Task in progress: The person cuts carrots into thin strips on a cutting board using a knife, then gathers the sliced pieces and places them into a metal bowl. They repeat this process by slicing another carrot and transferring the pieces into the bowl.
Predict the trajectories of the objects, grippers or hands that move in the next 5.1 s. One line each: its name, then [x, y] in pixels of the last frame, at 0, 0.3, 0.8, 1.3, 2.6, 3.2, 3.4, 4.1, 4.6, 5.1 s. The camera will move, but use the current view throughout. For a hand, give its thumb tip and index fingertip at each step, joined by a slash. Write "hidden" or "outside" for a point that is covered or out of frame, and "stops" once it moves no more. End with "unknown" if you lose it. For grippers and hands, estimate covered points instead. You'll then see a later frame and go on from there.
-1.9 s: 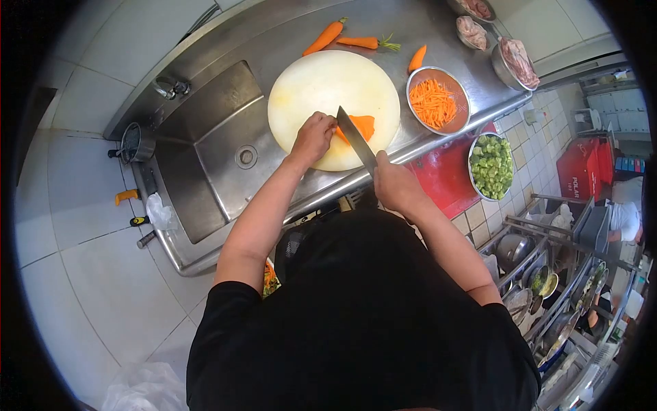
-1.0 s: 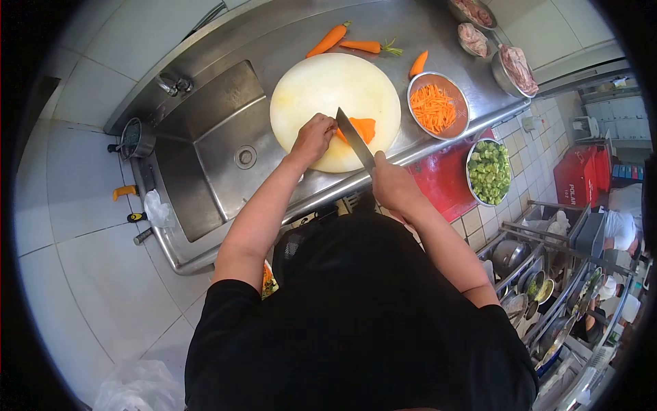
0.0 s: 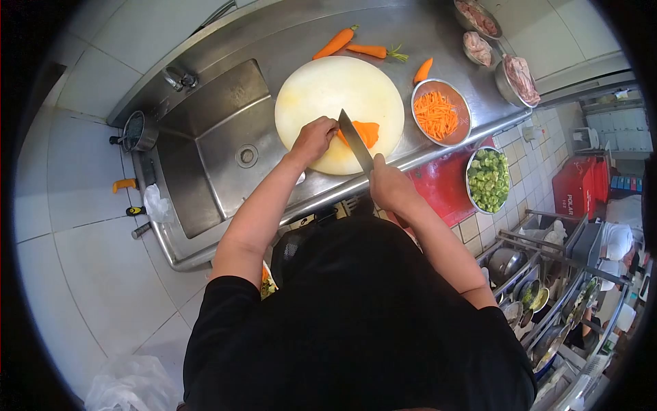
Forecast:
steel cleaver with wooden handle: [359, 147] [357, 147] [356, 148] [365, 142] [380, 106] [380, 106] [380, 106] [380, 106] [376, 108] [402, 139]
left hand: [336, 132]/[337, 127] [336, 132]/[338, 128] [335, 132]/[336, 129] [335, 132]/[336, 127] [373, 150]/[365, 120] [372, 147]/[365, 122] [371, 147]/[364, 123] [368, 151]/[364, 129] [369, 157]/[358, 121] [362, 156]/[352, 122]
right hand: [378, 175]/[381, 170] [376, 171]/[381, 167] [376, 173]/[379, 170] [381, 166]/[388, 162] [379, 137]/[375, 129] [374, 144]/[373, 130] [374, 144]/[370, 128] [373, 144]/[368, 138] [397, 142]/[401, 128] [422, 174]/[417, 171]

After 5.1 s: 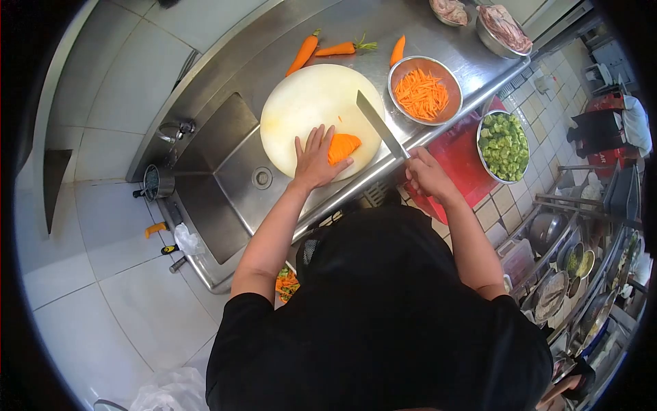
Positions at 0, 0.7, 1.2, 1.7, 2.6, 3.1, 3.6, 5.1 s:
steel cleaver with wooden handle: [385, 132] [388, 133] [390, 135] [390, 136] [365, 142] [364, 140] [357, 136] [354, 138]
left hand: [351, 159]/[334, 128] [356, 158]/[340, 124] [340, 174]/[323, 126] [337, 167]/[326, 129] [352, 151]/[350, 145] [352, 153]/[350, 147] [352, 155]/[350, 148] [347, 155]/[345, 147]
right hand: [412, 163]/[408, 161] [404, 163]/[405, 158] [406, 167]/[403, 162] [406, 168]/[406, 162] [393, 170]/[396, 165] [391, 169]/[393, 161] [383, 161]/[385, 155] [380, 163]/[383, 157]

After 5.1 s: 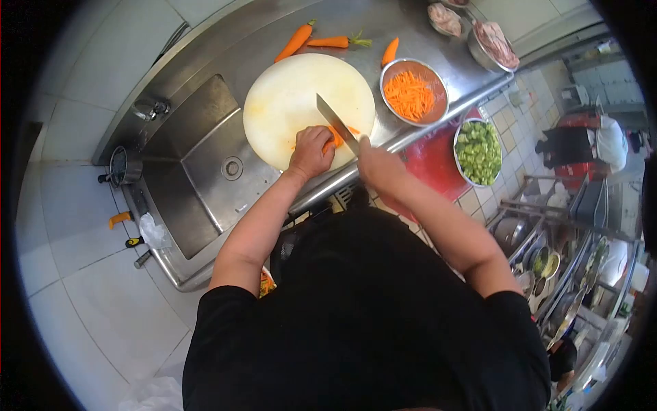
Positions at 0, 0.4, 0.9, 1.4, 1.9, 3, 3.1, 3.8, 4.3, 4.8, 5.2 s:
steel cleaver with wooden handle: [343, 130] [342, 128] [340, 130] [344, 142] [338, 137] [327, 121] [333, 135] [324, 123] [329, 134] [326, 127] [330, 137]
bunch of carrot slices: [334, 138] [334, 138] [333, 137] [336, 134] [329, 136] [327, 138] [329, 137] [327, 138] [329, 135] [321, 140] [322, 138]
left hand: [333, 147]/[332, 140] [334, 150]/[331, 142] [333, 147]/[329, 139] [328, 145]/[329, 140] [322, 144]/[320, 138] [324, 141]/[320, 134] [323, 141]/[320, 135] [324, 141]/[321, 134] [323, 142]/[321, 136] [311, 147]/[313, 139] [316, 154]/[315, 142]
right hand: [368, 158]/[371, 152] [368, 159]/[371, 153] [366, 158]/[368, 152] [367, 170]/[369, 165] [365, 172]/[368, 163] [351, 147]/[356, 140] [356, 162]/[360, 157] [350, 146]/[353, 137] [354, 162]/[358, 156] [354, 155]/[356, 144] [356, 168]/[360, 159]

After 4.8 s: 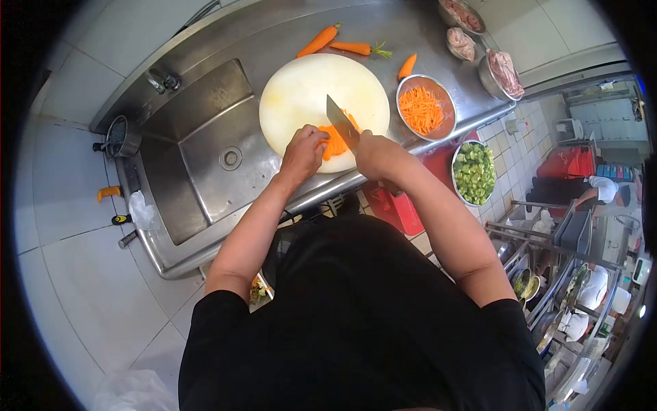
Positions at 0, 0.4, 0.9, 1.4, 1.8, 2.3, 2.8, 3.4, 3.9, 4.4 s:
steel cleaver with wooden handle: [345, 127] [346, 137] [344, 132] [340, 125] [342, 128] [344, 140] [343, 145] [335, 125] [338, 137] [342, 150]
left hand: [325, 145]/[328, 137] [328, 152]/[329, 140] [330, 162]/[330, 144] [324, 153]/[328, 142] stops
right hand: [369, 158]/[371, 148] [368, 172]/[371, 164] [367, 164]/[369, 156] [363, 156]/[365, 149] [364, 157]/[366, 150] [364, 169]/[369, 163] [362, 175]/[368, 168] [358, 153]/[361, 148] [359, 169]/[364, 164] [362, 180]/[366, 172]

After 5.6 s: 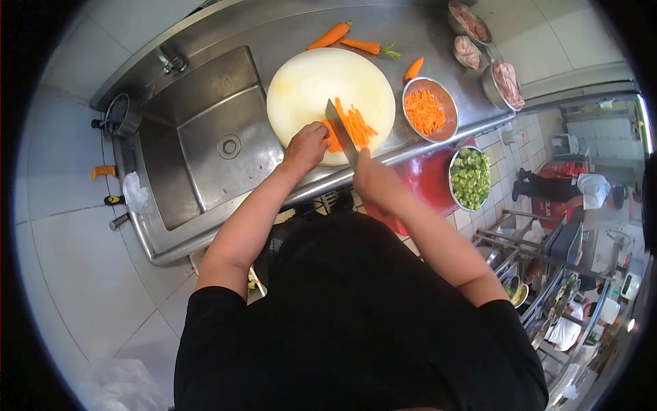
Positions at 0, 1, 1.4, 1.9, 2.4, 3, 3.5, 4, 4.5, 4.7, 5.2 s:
steel cleaver with wooden handle: [344, 138] [335, 118] [335, 118] [338, 129] [341, 143] [333, 120] [337, 131] [337, 142] [334, 134] [334, 134] [338, 145]
right hand: [364, 171]/[368, 162] [358, 148]/[360, 140] [356, 147]/[358, 142] [355, 161]/[360, 154] [360, 176]/[364, 169] [354, 147]/[356, 141] [357, 164]/[362, 155] [358, 175]/[362, 167] [358, 171]/[361, 164] [357, 165]/[358, 159] [361, 176]/[365, 169]

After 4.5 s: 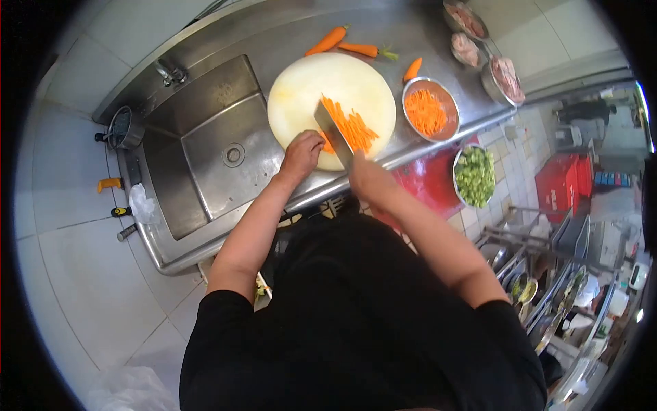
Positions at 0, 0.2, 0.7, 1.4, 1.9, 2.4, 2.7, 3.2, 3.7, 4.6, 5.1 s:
steel cleaver with wooden handle: [336, 140] [336, 140] [340, 150] [338, 145] [340, 150] [331, 133] [337, 149] [330, 135] [336, 144] [357, 134] [375, 149]
left hand: [323, 146]/[324, 142] [321, 147]/[321, 142] [322, 145]/[319, 140] [321, 145]/[320, 138] [320, 146]/[321, 139] [320, 145]/[321, 140] [320, 145]/[322, 140] [321, 143]/[322, 138] [320, 144]/[322, 140] [304, 129]/[303, 123] [365, 153]/[349, 108]
right hand: [361, 175]/[364, 168] [359, 169]/[361, 163] [364, 180]/[368, 173] [361, 176]/[364, 169] [361, 180]/[365, 173] [356, 160]/[357, 155] [364, 179]/[365, 172] [357, 160]/[360, 151] [362, 170]/[365, 165] [387, 163]/[387, 154] [391, 172]/[397, 158]

